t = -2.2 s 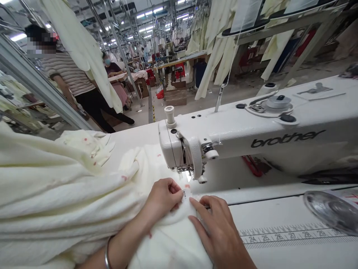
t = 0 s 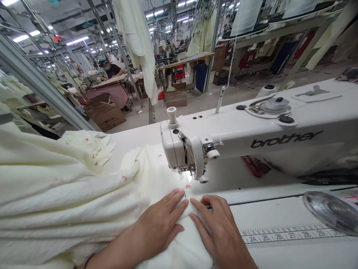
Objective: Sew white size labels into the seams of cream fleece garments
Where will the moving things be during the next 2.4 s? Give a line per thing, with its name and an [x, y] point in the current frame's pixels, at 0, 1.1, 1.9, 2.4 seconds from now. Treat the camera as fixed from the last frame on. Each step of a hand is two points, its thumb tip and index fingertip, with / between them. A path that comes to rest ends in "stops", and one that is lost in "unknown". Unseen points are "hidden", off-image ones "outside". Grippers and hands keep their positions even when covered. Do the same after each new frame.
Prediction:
cream fleece garment: [95, 200] [98, 194] [101, 189] [104, 181]
white size label: [185, 196] [181, 181] [179, 178] [178, 176]
left hand: [181, 225]/[189, 202] [177, 213]/[183, 190] [173, 204]/[180, 185] [173, 193]/[179, 180]

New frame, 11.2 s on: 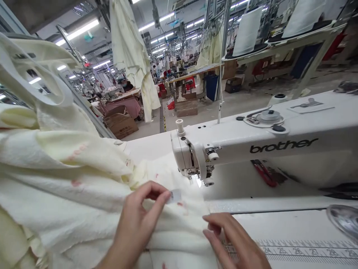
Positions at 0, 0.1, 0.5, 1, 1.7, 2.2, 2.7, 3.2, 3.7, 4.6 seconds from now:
cream fleece garment: [89, 196] [92, 196] [98, 194] [111, 198] [112, 199] [112, 197] [112, 197] [113, 196] [115, 187] [116, 185]
white size label: [175, 196] [182, 193] [179, 178] [194, 202] [194, 203] [193, 202] [194, 201] [194, 202] [189, 185] [188, 182]
left hand: [173, 193]/[171, 201] [179, 189]/[178, 196] [180, 190]/[180, 195] [192, 197]/[191, 201] [192, 196]/[191, 201] [190, 227]/[197, 207] [190, 227]/[198, 207] [190, 227]/[199, 207] [185, 207]/[192, 193] [184, 202]/[191, 188]
right hand: [206, 228]/[203, 221] [208, 246]/[200, 230] [206, 240]/[198, 239] [207, 228]/[204, 209] [208, 226]/[202, 207] [206, 227]/[201, 207] [206, 226]/[201, 207] [209, 222]/[202, 204] unknown

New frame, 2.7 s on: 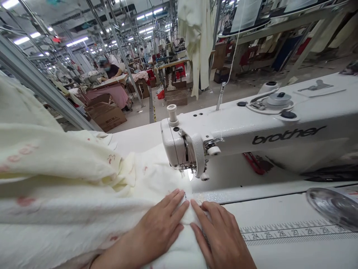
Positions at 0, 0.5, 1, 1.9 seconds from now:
cream fleece garment: [89, 203] [92, 202] [94, 190] [95, 188]
white size label: [185, 197] [185, 197] [179, 180] [179, 176]
left hand: [182, 224]/[189, 203] [181, 224]/[191, 203] [176, 203]/[183, 188] [175, 198]/[183, 182]

